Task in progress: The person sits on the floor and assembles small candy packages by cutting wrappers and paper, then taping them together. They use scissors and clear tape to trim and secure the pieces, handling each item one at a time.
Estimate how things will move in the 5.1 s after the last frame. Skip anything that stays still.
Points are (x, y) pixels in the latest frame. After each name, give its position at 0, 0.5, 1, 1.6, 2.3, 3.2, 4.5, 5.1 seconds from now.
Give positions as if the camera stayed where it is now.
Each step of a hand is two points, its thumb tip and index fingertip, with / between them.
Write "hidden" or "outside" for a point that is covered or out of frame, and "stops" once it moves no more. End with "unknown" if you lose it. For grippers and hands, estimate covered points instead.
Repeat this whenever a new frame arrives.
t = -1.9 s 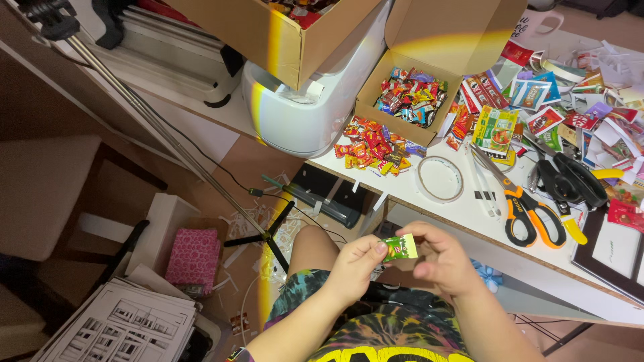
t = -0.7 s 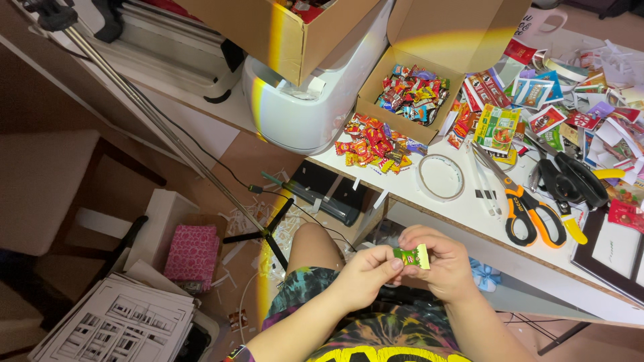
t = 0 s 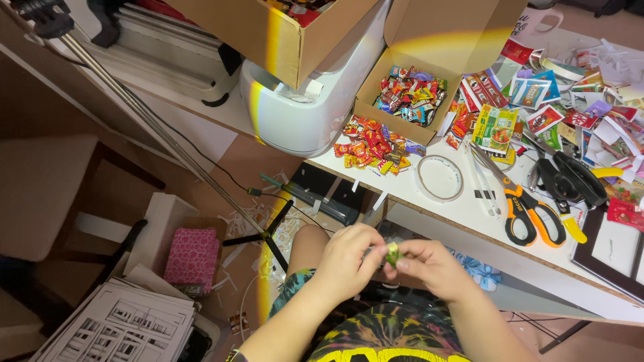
small green candy packet: (392, 254) (401, 241) (401, 245) (409, 241) (389, 228) (382, 223) (354, 211) (357, 214)
black-handled pinking shears: (558, 168) (558, 168) (558, 168) (558, 168) (546, 153) (568, 185) (383, 255) (382, 257)
left hand: (384, 248)/(381, 249) (389, 246)/(386, 257) (389, 232)/(389, 242) (400, 241)/(393, 244) (384, 239)/(383, 223) (387, 234)/(381, 218) (356, 218)/(350, 203) (359, 221)/(354, 205)
right hand: (395, 265)/(383, 262) (419, 235)/(414, 253) (416, 233)/(410, 250) (521, 205)/(524, 203) (561, 187)/(561, 154) (563, 207)/(582, 185) (392, 301)/(381, 249) (391, 302)/(381, 251)

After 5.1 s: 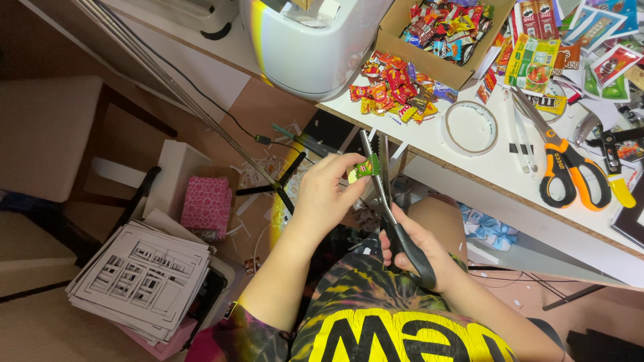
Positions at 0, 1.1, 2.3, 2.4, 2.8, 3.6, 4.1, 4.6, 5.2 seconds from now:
small green candy packet: (364, 169) (361, 168) (348, 172) (350, 172) (361, 167) (358, 168) (355, 167) (370, 161) (383, 165)
black-handled pinking shears: (389, 215) (387, 214) (394, 208) (393, 207) (379, 215) (381, 215) (381, 215) (489, 146) (535, 120)
left hand: (366, 177)/(362, 159) (364, 177)/(360, 159) (354, 173)/(342, 161) (353, 170)/(336, 164) (363, 168)/(347, 162) (364, 168)/(350, 163) (360, 166)/(347, 162) (365, 171)/(364, 152) (376, 175)/(376, 157)
right hand: (394, 262)/(388, 209) (391, 261)/(389, 210) (404, 259)/(392, 193) (404, 258)/(397, 194) (387, 264)/(377, 202) (386, 258)/(384, 207) (382, 257)/(385, 206) (467, 187)/(494, 155) (517, 161)/(521, 150)

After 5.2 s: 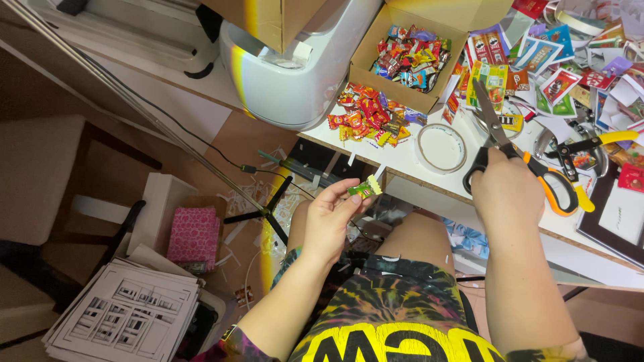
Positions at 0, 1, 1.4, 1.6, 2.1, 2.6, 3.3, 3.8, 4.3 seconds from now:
small green candy packet: (365, 188) (385, 213) (385, 217) (389, 219) (384, 202) (349, 102) (342, 112) stops
black-handled pinking shears: (498, 139) (499, 145) (499, 145) (499, 145) (499, 145) (503, 146) (545, 145) (547, 142) (550, 133)
left hand: (359, 198)/(358, 181) (372, 203)/(373, 217) (374, 207)/(370, 221) (375, 213)/(373, 225) (369, 204)/(368, 210) (345, 114)/(354, 121) (408, 184)/(411, 178) (403, 190)/(406, 186) (424, 186)/(428, 181)
right hand: (488, 176)/(491, 165) (401, 199)/(396, 216) (378, 223)/(382, 208) (380, 220)/(387, 213) (382, 220)/(396, 185) (490, 182)/(498, 162) (537, 179)/(541, 164) (542, 181)/(541, 166) (522, 161)/(524, 147)

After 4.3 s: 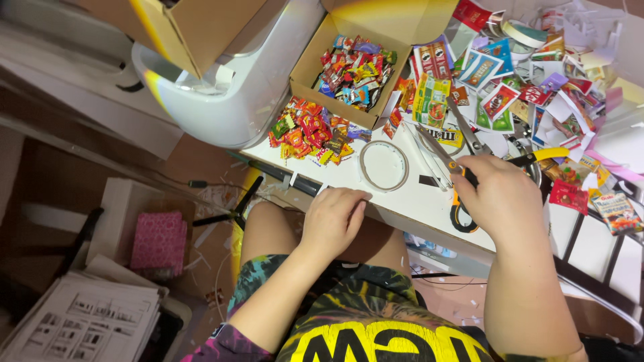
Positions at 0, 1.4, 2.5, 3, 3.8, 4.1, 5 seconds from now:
red and white paper wrapper: (392, 124) (364, 189) (360, 198) (336, 194) (353, 199) (343, 196) (327, 193)
roll of tape: (383, 165) (383, 165) (383, 165) (383, 166) (392, 177) (391, 196) (379, 200)
left hand: (362, 204)/(367, 197) (360, 203)/(358, 189) (359, 209)/(366, 206) (335, 200)/(337, 198) (353, 201)/(354, 198) (342, 201)/(346, 196) (330, 201)/(332, 201)
right hand: (457, 177)/(460, 163) (374, 208)/(367, 199) (364, 217)/(372, 204) (383, 186)/(385, 173) (377, 194)/(379, 190) (360, 204)/(361, 196) (341, 216)/(343, 205)

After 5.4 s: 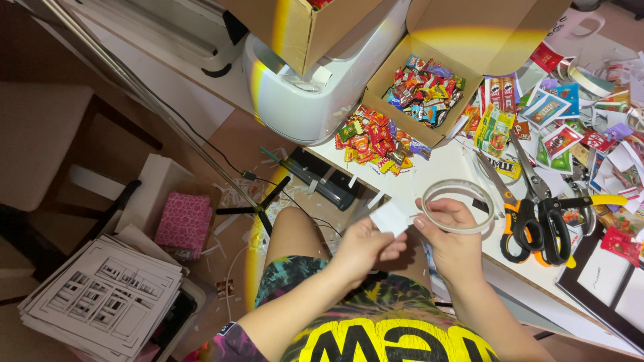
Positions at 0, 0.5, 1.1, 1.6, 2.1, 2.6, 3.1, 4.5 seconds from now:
roll of tape: (458, 206) (453, 216) (454, 221) (449, 225) (452, 227) (452, 222) (455, 217) (449, 223)
left hand: (394, 234)/(396, 226) (396, 233)/(400, 235) (397, 230)/(404, 236) (401, 234)/(403, 242) (402, 233)/(400, 229) (398, 238)/(395, 230) (401, 237)/(398, 234) (404, 226)/(404, 233)
right hand: (414, 217)/(431, 203) (413, 231)/(429, 223) (416, 236)/(432, 232) (414, 235)/(429, 233) (410, 238)/(424, 233) (411, 240)/(421, 233) (418, 233)/(430, 229) (412, 232)/(422, 235)

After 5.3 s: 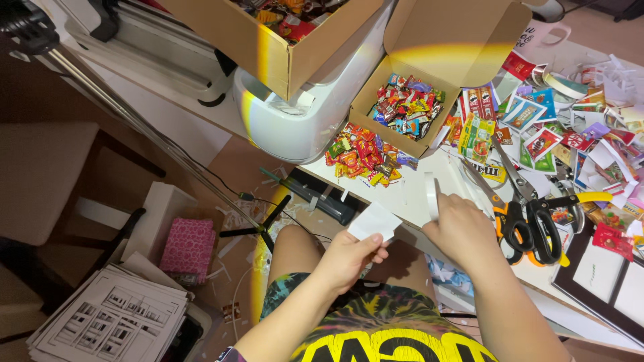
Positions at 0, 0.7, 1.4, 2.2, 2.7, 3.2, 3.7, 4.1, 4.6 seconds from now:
red and white paper wrapper: (374, 223) (393, 266) (382, 241) (390, 235) (395, 231) (391, 228) (388, 224) (382, 209) (359, 197)
orange and black scissors: (502, 212) (502, 212) (502, 212) (502, 212) (502, 212) (502, 218) (500, 215) (501, 221) (410, 239)
left hand: (381, 238)/(386, 240) (390, 256)/(399, 255) (389, 260)/(371, 211) (390, 246)/(388, 228) (394, 240)/(395, 220) (389, 238)/(389, 218) (389, 235)/(387, 214) (385, 222)/(379, 197) (364, 210)/(353, 185)
right hand: (433, 223)/(442, 212) (406, 255)/(401, 232) (395, 245)/(397, 230) (437, 227)/(431, 219) (512, 234)/(509, 230) (525, 237)/(527, 238) (497, 241)/(512, 215) (494, 249)/(510, 224) (416, 284)/(395, 228)

